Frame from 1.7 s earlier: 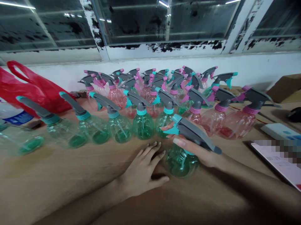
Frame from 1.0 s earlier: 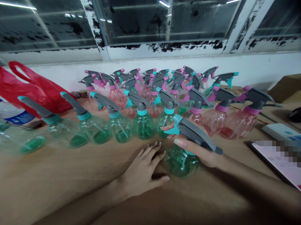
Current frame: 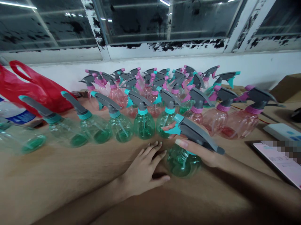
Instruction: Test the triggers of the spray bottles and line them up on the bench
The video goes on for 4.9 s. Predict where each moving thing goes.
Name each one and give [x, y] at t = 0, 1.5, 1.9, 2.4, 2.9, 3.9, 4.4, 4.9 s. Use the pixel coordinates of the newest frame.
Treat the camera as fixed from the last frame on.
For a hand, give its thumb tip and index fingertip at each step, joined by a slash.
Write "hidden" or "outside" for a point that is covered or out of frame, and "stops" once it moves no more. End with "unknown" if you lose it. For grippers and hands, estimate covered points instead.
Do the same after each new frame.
right hand: [175, 144]/[169, 132] [177, 142]/[171, 133] [176, 141]/[170, 131] [175, 141]/[170, 131] [175, 142]/[170, 131] [176, 144]/[169, 131] [177, 143]/[173, 140] [177, 144]/[169, 131]

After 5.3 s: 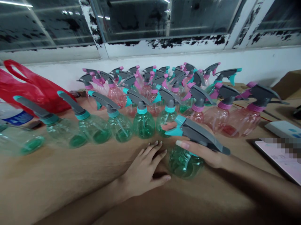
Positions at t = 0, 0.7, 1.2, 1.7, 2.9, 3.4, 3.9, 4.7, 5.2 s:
green spray bottle with grey and teal trigger: [188, 154] [188, 154] [188, 154] [188, 154] [188, 152] [188, 152] [191, 154] [199, 182] hidden
left hand: [170, 179]/[166, 152] [170, 179]/[167, 153] [169, 179]/[166, 152] [170, 179]/[167, 152] [170, 179]/[166, 153] [170, 179]/[167, 153] [169, 178]/[166, 152] [175, 185]/[167, 148] [136, 204]/[120, 168]
right hand: [177, 145]/[168, 129] [177, 146]/[168, 128] [177, 146]/[168, 129] [177, 144]/[172, 139] [176, 143]/[168, 130] [176, 143]/[169, 131] [176, 143]/[172, 136] [169, 148]/[163, 134] [75, 199]/[87, 164]

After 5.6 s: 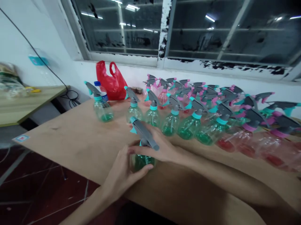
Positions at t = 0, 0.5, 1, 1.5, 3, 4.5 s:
green spray bottle with grey and teal trigger: [144, 152] [108, 128] [113, 117] [116, 113] [117, 106] [117, 106]
green spray bottle with grey and teal trigger: [135, 111] [135, 111] [132, 113] [134, 114] [181, 151] [244, 157]
left hand: [149, 163]/[142, 141] [109, 133]/[104, 124] [115, 122]/[108, 114] [116, 116]/[111, 109] [193, 172]/[186, 143] unknown
right hand: [126, 152]/[128, 132] [120, 101]/[122, 98] [122, 95]/[130, 87] [129, 98]/[131, 91] [207, 172]/[195, 129] [253, 144]/[245, 129]

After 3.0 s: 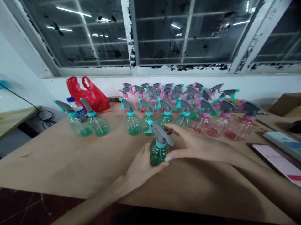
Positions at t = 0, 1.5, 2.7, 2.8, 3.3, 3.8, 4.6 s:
green spray bottle with grey and teal trigger: [159, 148] [207, 140] [208, 143] stops
right hand: [168, 159]/[160, 126] [205, 129]/[199, 119] [202, 128]/[196, 125] [203, 126]/[195, 125] [203, 126]/[197, 125] [203, 127]/[196, 122] [202, 127]/[194, 121]

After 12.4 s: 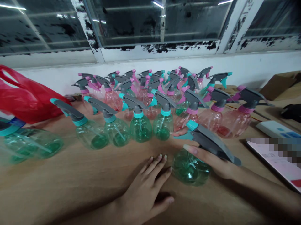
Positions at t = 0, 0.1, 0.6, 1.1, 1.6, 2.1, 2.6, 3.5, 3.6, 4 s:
green spray bottle with grey and teal trigger: [195, 161] [195, 161] [195, 160] [196, 160] [197, 150] stops
left hand: [170, 199]/[172, 171] [170, 199]/[172, 171] [169, 198]/[172, 171] [170, 199]/[172, 172] [164, 184]/[167, 163] stops
right hand: [184, 148]/[176, 136] [185, 149]/[177, 137] [184, 148]/[177, 137] [185, 146]/[180, 140] [189, 135]/[182, 127] [189, 136]/[181, 125] [189, 136]/[182, 127] stops

